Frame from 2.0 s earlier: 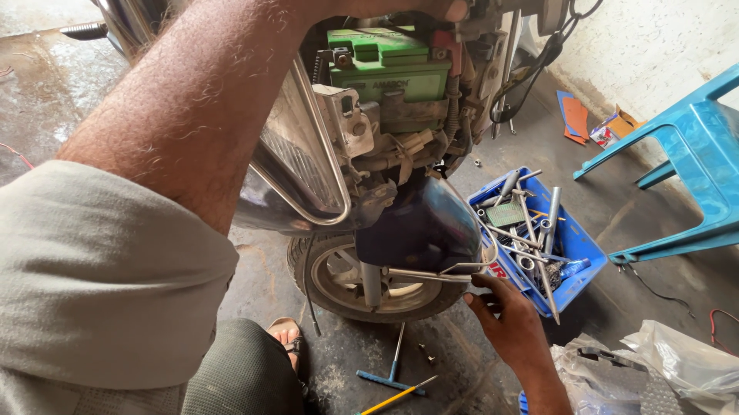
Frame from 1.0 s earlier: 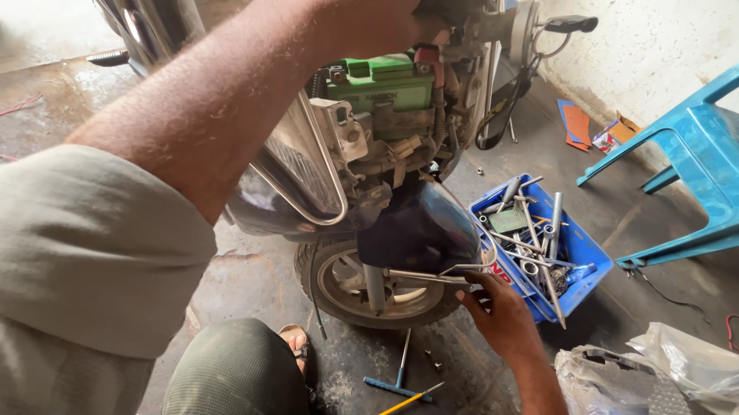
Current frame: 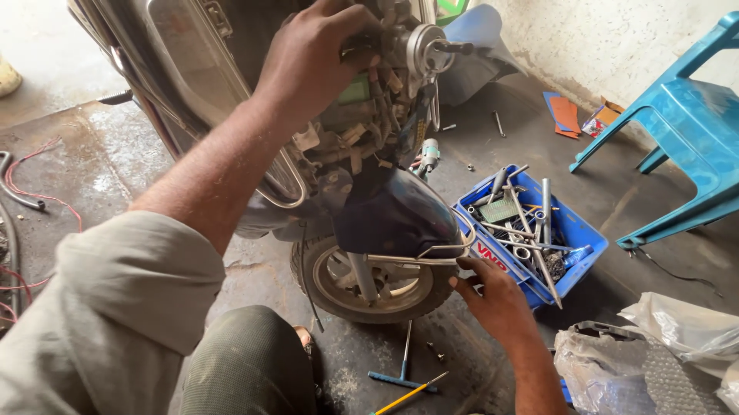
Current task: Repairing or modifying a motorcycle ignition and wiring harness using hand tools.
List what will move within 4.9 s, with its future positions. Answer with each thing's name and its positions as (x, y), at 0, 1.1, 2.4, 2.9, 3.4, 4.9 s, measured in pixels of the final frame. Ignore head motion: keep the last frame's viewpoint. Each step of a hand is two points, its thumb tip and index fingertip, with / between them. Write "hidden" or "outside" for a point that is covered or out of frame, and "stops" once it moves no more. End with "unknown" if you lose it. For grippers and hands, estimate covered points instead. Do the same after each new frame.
metal ignition switch assembly with key and lanyard: (410, 48) (393, 32) (380, 32) (374, 28) (367, 27) (421, 25)
left hand: (376, 59)/(374, 32) (370, 40)/(366, 23) (349, 42)/(345, 20) (341, 45)/(336, 9) (336, 40)/(341, 13) (391, 44)/(363, 10)
right hand: (453, 280)/(459, 260) (490, 291)/(499, 273) (492, 293)/(501, 275) (491, 293)/(500, 275) (489, 292)/(500, 272) (540, 24)/(560, 44)

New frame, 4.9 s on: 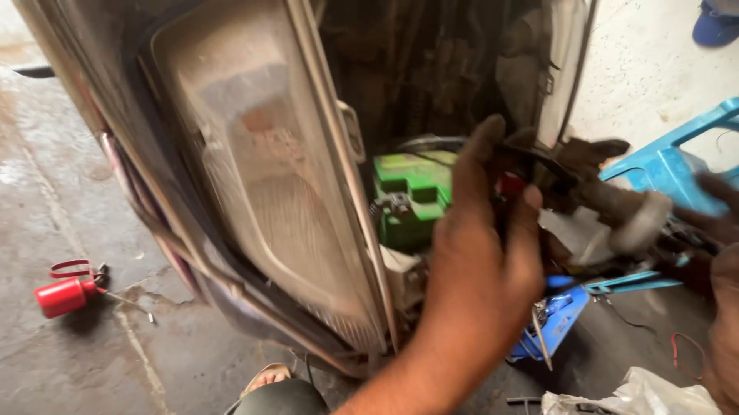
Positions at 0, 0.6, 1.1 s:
metal ignition switch assembly with key and lanyard: (603, 203) (589, 192) (618, 174)
left hand: (531, 197)/(488, 120) (487, 196)/(473, 120) (487, 190)/(460, 90)
right hand: (718, 224)/(686, 218) (669, 218)/(654, 177) (661, 236)/(703, 148)

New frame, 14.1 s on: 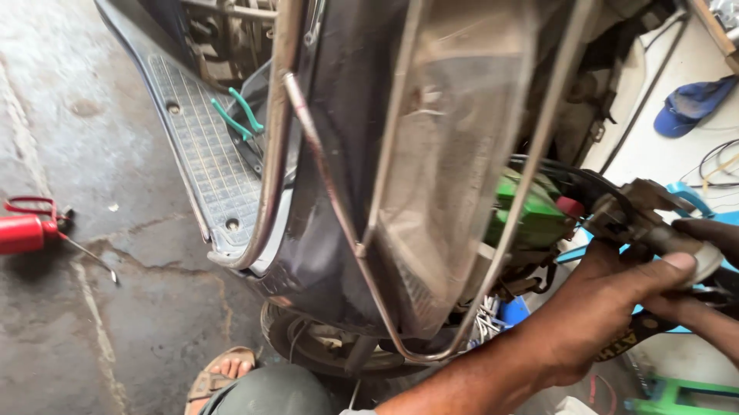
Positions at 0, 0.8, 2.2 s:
metal ignition switch assembly with key and lanyard: (656, 236) (658, 198) (663, 209)
left hand: (678, 267)/(682, 267) (606, 201)/(629, 179) (623, 215)/(622, 191)

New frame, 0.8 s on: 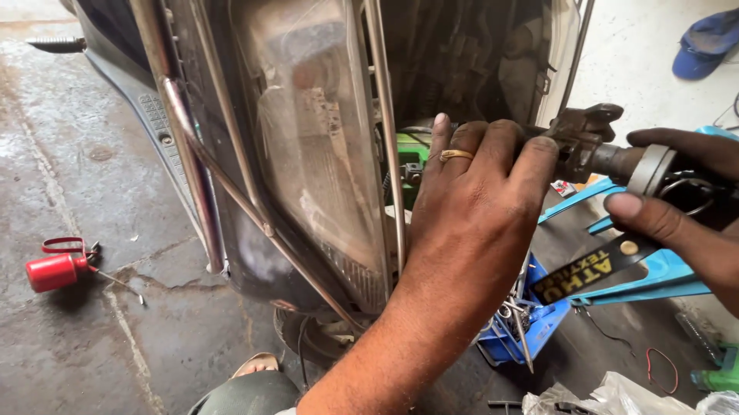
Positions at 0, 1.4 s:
metal ignition switch assembly with key and lanyard: (610, 160) (604, 174)
left hand: (522, 177)/(538, 150) (554, 188)/(544, 163)
right hand: (610, 207)/(635, 155) (589, 229)/(640, 161)

